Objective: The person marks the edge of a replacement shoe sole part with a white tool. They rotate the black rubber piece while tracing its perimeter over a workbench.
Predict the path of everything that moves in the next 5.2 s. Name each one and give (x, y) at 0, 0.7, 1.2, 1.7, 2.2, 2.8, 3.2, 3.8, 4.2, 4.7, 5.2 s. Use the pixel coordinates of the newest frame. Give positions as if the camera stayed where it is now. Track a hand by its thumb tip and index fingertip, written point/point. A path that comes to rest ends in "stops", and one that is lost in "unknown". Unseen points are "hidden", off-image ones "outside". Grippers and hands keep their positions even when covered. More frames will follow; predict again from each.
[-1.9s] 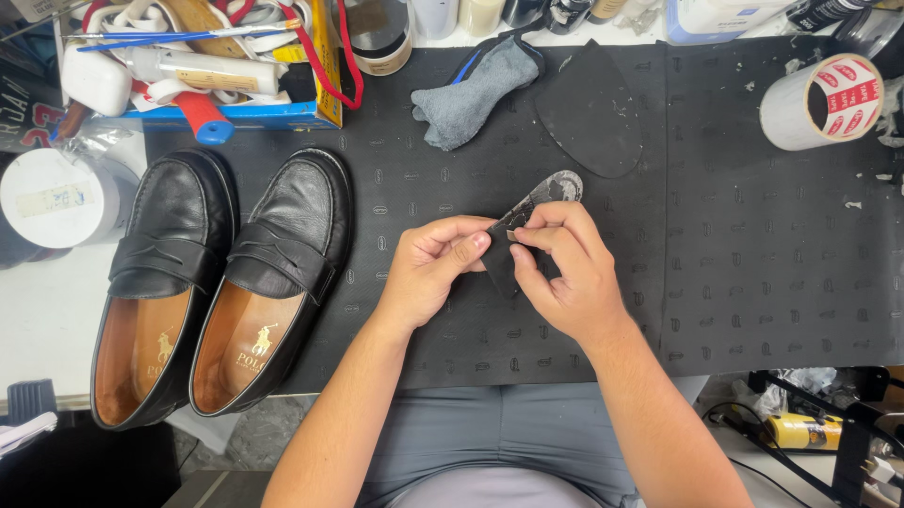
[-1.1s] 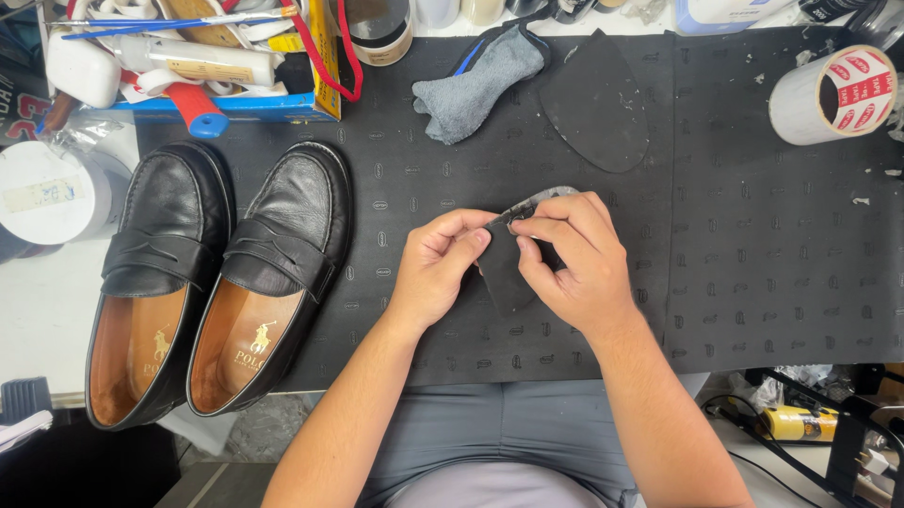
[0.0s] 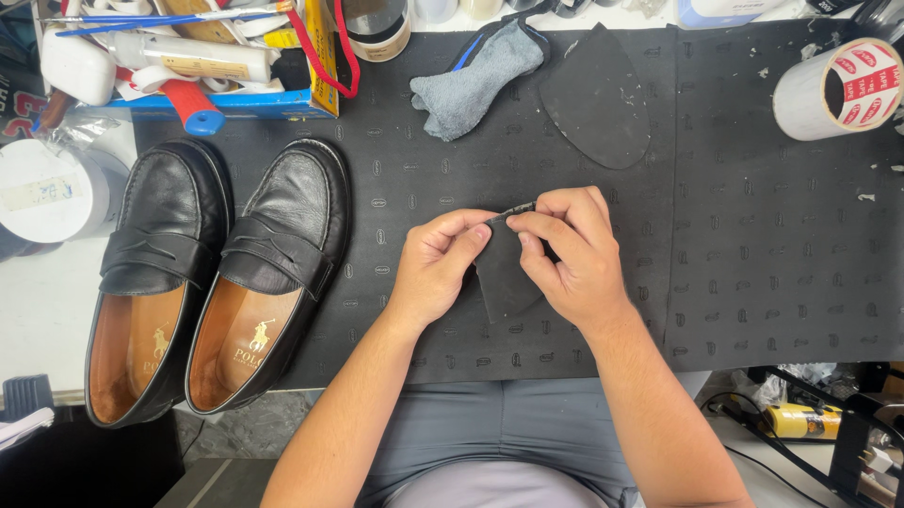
black rubber half sole with gray glue residue: (516, 258) (514, 258) (514, 259) (513, 258) (535, 227) (564, 215) (555, 227) (549, 228) (548, 217) (564, 208) (550, 218)
small white tool with metal tip: hidden (535, 232) (537, 231) (538, 230) (630, 222) hidden hidden hidden hidden hidden hidden
left hand: (484, 229)/(505, 222) (486, 230)/(505, 223) (490, 231)/(509, 222) (490, 232)/(509, 223) (479, 222)/(479, 196) (507, 222)/(503, 209) (501, 222)/(500, 222) (495, 230)/(495, 224) (486, 239)/(484, 231) (515, 225)/(507, 200) (495, 220)/(494, 216)
right hand: (522, 234)/(515, 221) (524, 234)/(517, 221) (522, 234)/(516, 224) (521, 230)/(519, 222) (571, 221)/(616, 186) (553, 236)/(548, 218) (546, 239)/(539, 222) (543, 241)/(531, 221) (545, 240)/(538, 231) (556, 231)/(547, 210) (547, 237)/(535, 222)

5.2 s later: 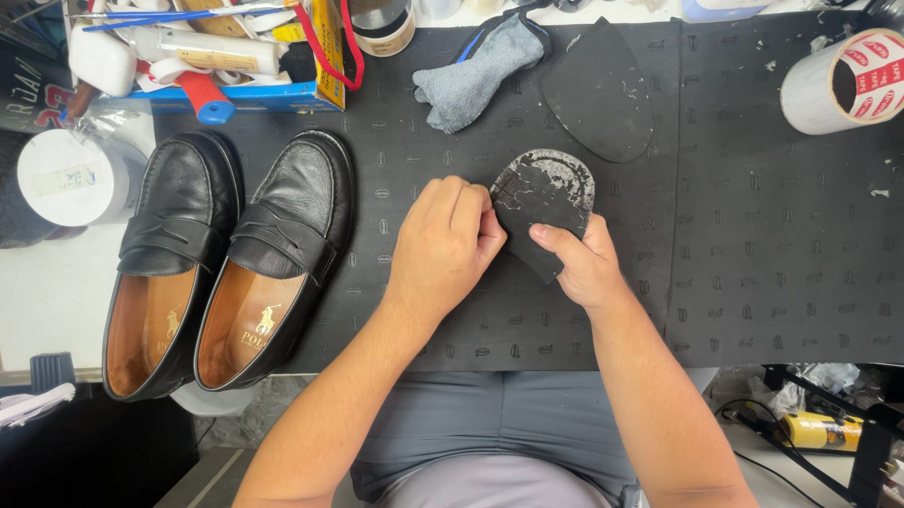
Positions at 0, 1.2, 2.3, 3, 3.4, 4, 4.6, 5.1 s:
black rubber half sole with gray glue residue: (542, 212) (541, 206) (547, 197) (538, 198) (531, 196) (548, 194) (546, 230) (530, 271)
small white tool with metal tip: hidden hidden hidden hidden hidden hidden (627, 200) (569, 228)
left hand: (486, 211)/(483, 206) (484, 212)/(478, 203) (498, 215)/(483, 172) (478, 186)/(469, 194) (474, 194)/(462, 191) (434, 175)/(439, 186) (493, 213)/(501, 201) (498, 224)/(492, 217)
right hand: (542, 232)/(530, 217) (541, 230)/(532, 215) (546, 226)/(534, 210) (534, 226)/(523, 208) (531, 224)/(519, 217) (551, 222)/(546, 203) (656, 201)/(594, 173) (568, 212)/(522, 216)

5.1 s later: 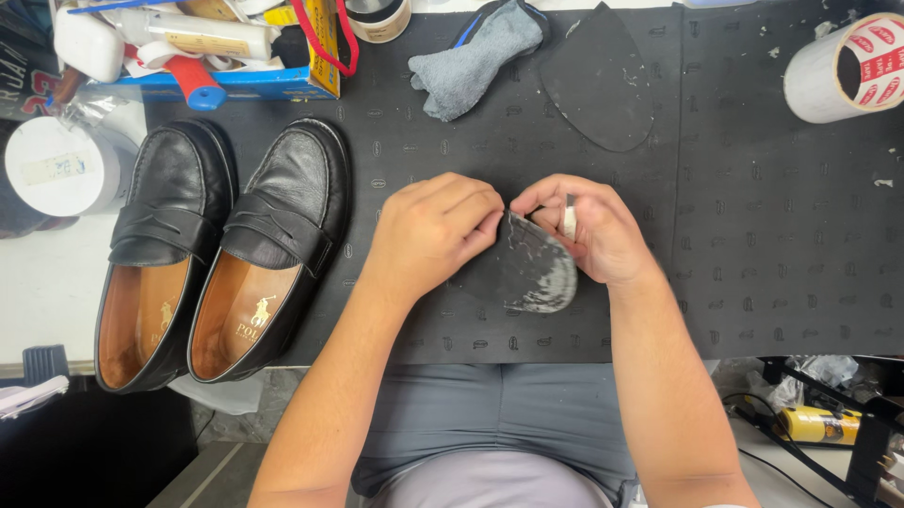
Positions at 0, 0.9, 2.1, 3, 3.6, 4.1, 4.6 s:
black rubber half sole with gray glue residue: (530, 264) (526, 260) (505, 216) (495, 210) (505, 210) (498, 208) (490, 207)
small white tool with metal tip: (569, 220) (565, 218) (565, 252) (559, 243) (569, 221) (567, 218) (559, 228)
left hand: (497, 216)/(492, 209) (499, 206)/(490, 201) (520, 229)/(508, 226) (503, 212)/(495, 215) (488, 214)/(478, 208) (509, 210)/(495, 199) (501, 216)/(490, 216)
right hand: (569, 203)/(522, 208) (522, 233)/(511, 213) (527, 229)/(523, 211) (511, 226)/(508, 208) (525, 211)/(517, 186) (525, 218)/(523, 200) (521, 226)/(512, 210)

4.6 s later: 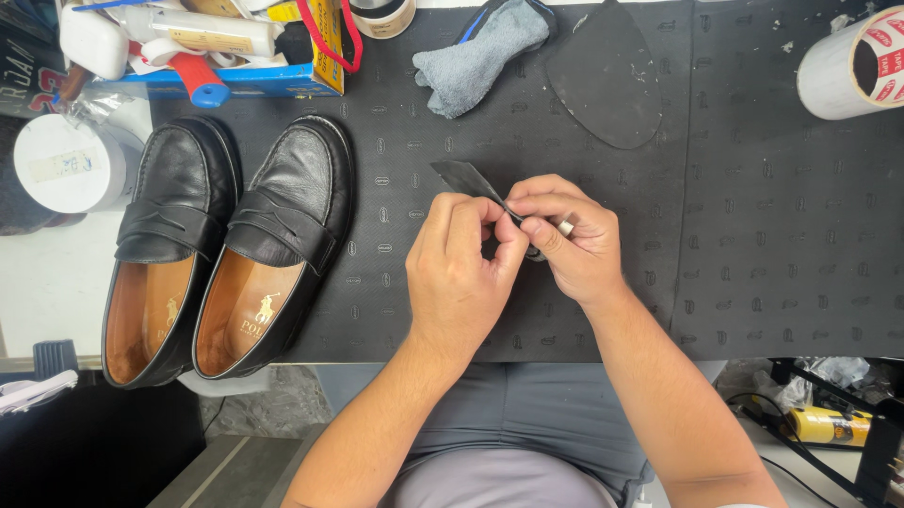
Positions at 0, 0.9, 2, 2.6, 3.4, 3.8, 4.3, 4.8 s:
black rubber half sole with gray glue residue: (494, 206) (508, 196) (570, 177) (553, 179) (549, 174) (555, 146) (544, 164) (546, 175)
left hand: (505, 216)/(494, 216) (547, 246)/(532, 220) (514, 210)/(504, 201) (499, 207)/(491, 207) (485, 222)/(479, 210) (509, 208)/(491, 176) (489, 197)/(480, 194) (483, 220)/(475, 204)
right hand: (526, 225)/(517, 209) (552, 194)/(554, 201) (536, 221)/(538, 205) (533, 224)/(535, 212) (536, 225)/(533, 207) (541, 205)/(532, 192) (534, 217)/(533, 211) (531, 225)/(531, 219)

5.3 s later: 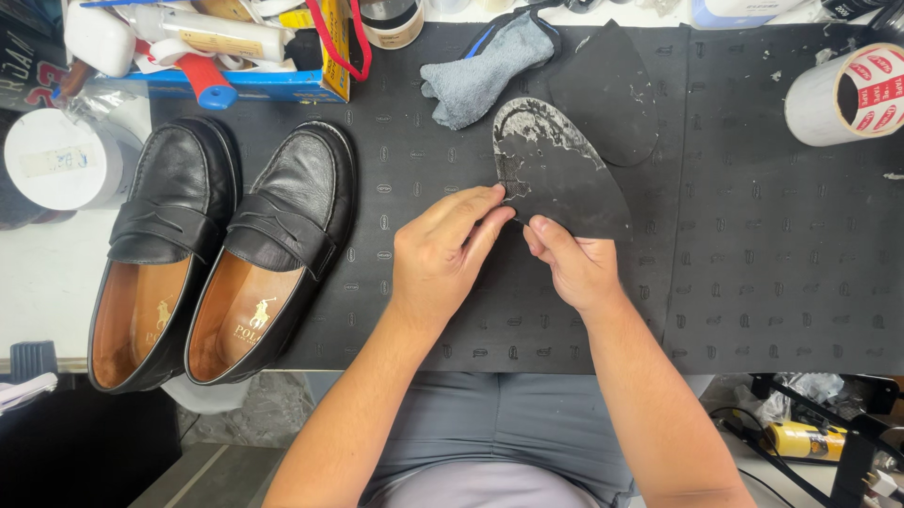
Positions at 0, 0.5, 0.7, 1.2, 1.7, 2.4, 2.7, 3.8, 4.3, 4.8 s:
black rubber half sole with gray glue residue: (557, 172) (546, 185) (548, 178) (545, 171) (534, 183) (525, 211) stops
small white tool with metal tip: hidden hidden hidden hidden hidden hidden (621, 233) (574, 228) (543, 229) (548, 231)
left hand: (508, 208)/(499, 185) (493, 216)/(484, 211) (490, 220)/(480, 209) (492, 237)/(480, 203) (490, 225)/(487, 220) (488, 240)/(487, 228) (503, 238)/(496, 225) (502, 248)/(499, 236) (494, 235)/(492, 225) (491, 234)/(487, 226)
right hand: (542, 223)/(539, 219) (535, 226)/(533, 226) (534, 225)/(531, 221) (540, 224)/(533, 208) (529, 227)/(520, 224) (548, 238)/(548, 229) (568, 226)/(589, 203) (538, 233)/(567, 242) (510, 257)/(559, 252) (512, 257)/(559, 251)

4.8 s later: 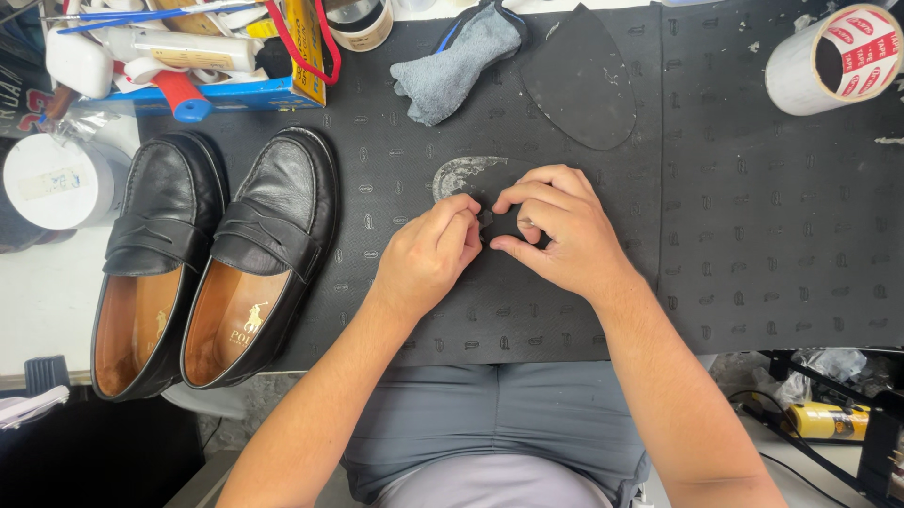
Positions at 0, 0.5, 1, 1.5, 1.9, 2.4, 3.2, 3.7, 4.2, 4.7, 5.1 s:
small white tool with metal tip: (528, 223) (488, 222) (488, 215) (490, 209) (499, 204) (512, 194) (491, 202) (488, 205) (502, 192) (489, 201) (498, 195)
left hand: (473, 230)/(467, 222) (465, 233)/(454, 223) (472, 235)/(466, 224) (467, 230)/(457, 222) (478, 228)/(472, 221) (470, 219)/(466, 205) (471, 218)/(463, 214) (476, 219)/(464, 194) (468, 207)/(457, 205) (468, 223)/(453, 204) (478, 222)/(466, 186)
right hand: (495, 251)/(540, 242) (476, 232)/(498, 230) (483, 219)/(492, 224) (482, 218)/(494, 218) (489, 214)/(500, 216) (494, 228)/(502, 212) (482, 221)/(491, 215) (484, 212)/(494, 214) (483, 229)/(494, 209) (485, 209)/(492, 209) (490, 205)/(499, 209)

